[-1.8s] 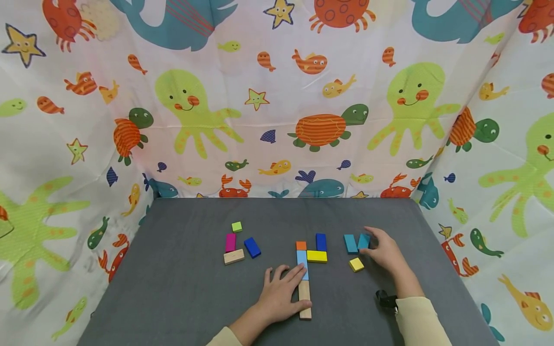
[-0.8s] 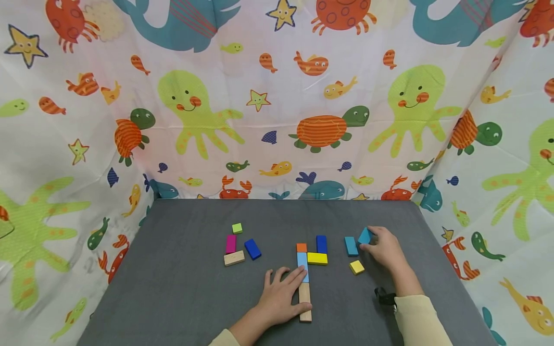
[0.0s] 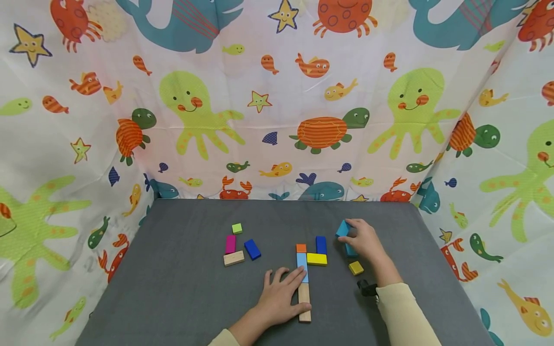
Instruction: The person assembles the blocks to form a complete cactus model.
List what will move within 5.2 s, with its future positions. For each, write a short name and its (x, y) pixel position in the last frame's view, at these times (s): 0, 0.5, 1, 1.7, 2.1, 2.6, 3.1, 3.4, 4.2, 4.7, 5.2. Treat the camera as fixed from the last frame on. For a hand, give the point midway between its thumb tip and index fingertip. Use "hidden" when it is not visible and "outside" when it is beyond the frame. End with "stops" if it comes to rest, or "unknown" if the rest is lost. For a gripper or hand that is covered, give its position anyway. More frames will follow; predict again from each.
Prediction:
teal triangular block: (343, 229) (334, 226) (326, 224) (322, 226) stops
left hand: (311, 285) (311, 285) (312, 285) (311, 285) (312, 285) (312, 285) (311, 285) (311, 285) (312, 285) (312, 285) (302, 267)
right hand: (344, 228) (336, 225) (327, 222) (323, 225) (321, 226) (321, 225) (321, 224) (324, 221) (323, 233) (319, 245) (318, 246)

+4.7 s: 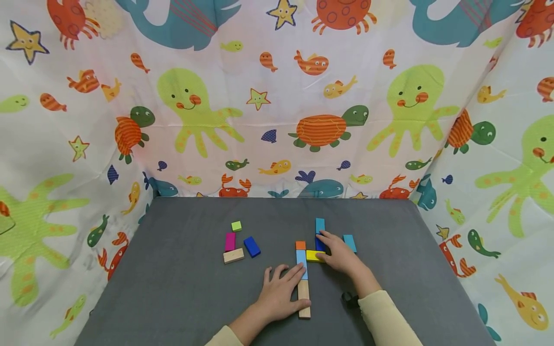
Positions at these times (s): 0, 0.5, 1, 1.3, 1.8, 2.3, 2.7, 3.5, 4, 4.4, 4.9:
dark blue rectangular block: (252, 246) (252, 246) (252, 246) (252, 246) (254, 247) (258, 242) (262, 243) (280, 233) (293, 230) (299, 229) (301, 232)
left hand: (311, 282) (301, 265) (280, 250) (263, 244) (258, 245) (263, 240) (266, 240) (284, 231) (298, 228) (303, 226) (305, 230)

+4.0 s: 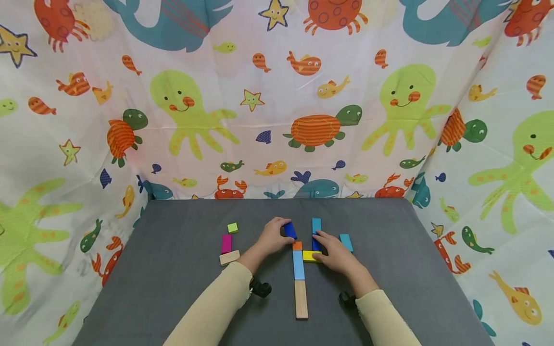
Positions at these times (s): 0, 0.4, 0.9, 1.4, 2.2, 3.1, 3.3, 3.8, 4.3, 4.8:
left hand: (295, 228) (299, 226) (301, 230) (301, 230) (294, 238) (306, 263) (306, 267) unknown

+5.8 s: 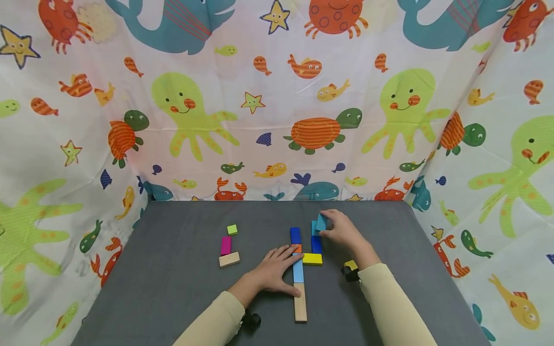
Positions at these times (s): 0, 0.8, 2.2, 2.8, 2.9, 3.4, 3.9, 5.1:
teal triangular block: (321, 223) (302, 216) (294, 220) stops
right hand: (322, 221) (303, 214) (295, 217) (299, 209) (301, 209) (311, 218) (321, 229) (349, 256)

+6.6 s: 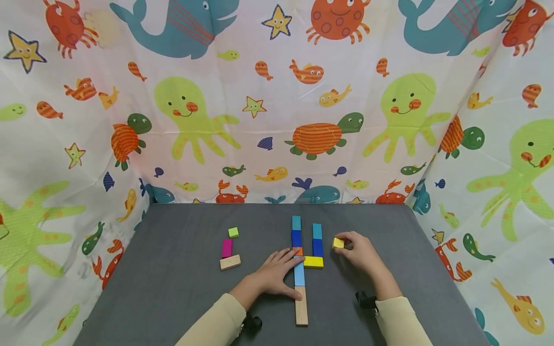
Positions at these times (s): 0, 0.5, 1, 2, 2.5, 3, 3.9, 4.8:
small yellow cube: (338, 244) (330, 231) (323, 224) (306, 210) (298, 207) (296, 212) stops
right hand: (337, 244) (329, 231) (322, 222) (306, 210) (299, 206) (297, 210) (298, 204) (311, 229)

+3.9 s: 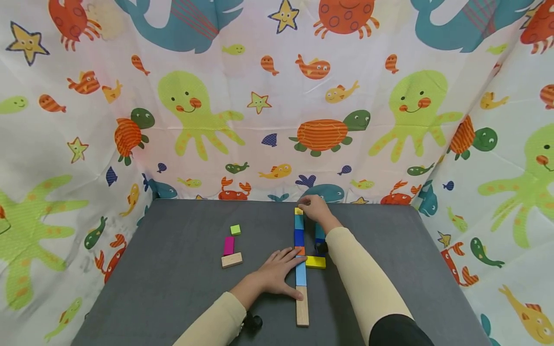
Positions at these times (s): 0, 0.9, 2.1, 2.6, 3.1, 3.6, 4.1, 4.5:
short natural wood block: (232, 259) (232, 259) (232, 259) (232, 259) (232, 260) (233, 261) (244, 258) (258, 251)
right hand: (301, 203) (314, 228) (317, 246) stops

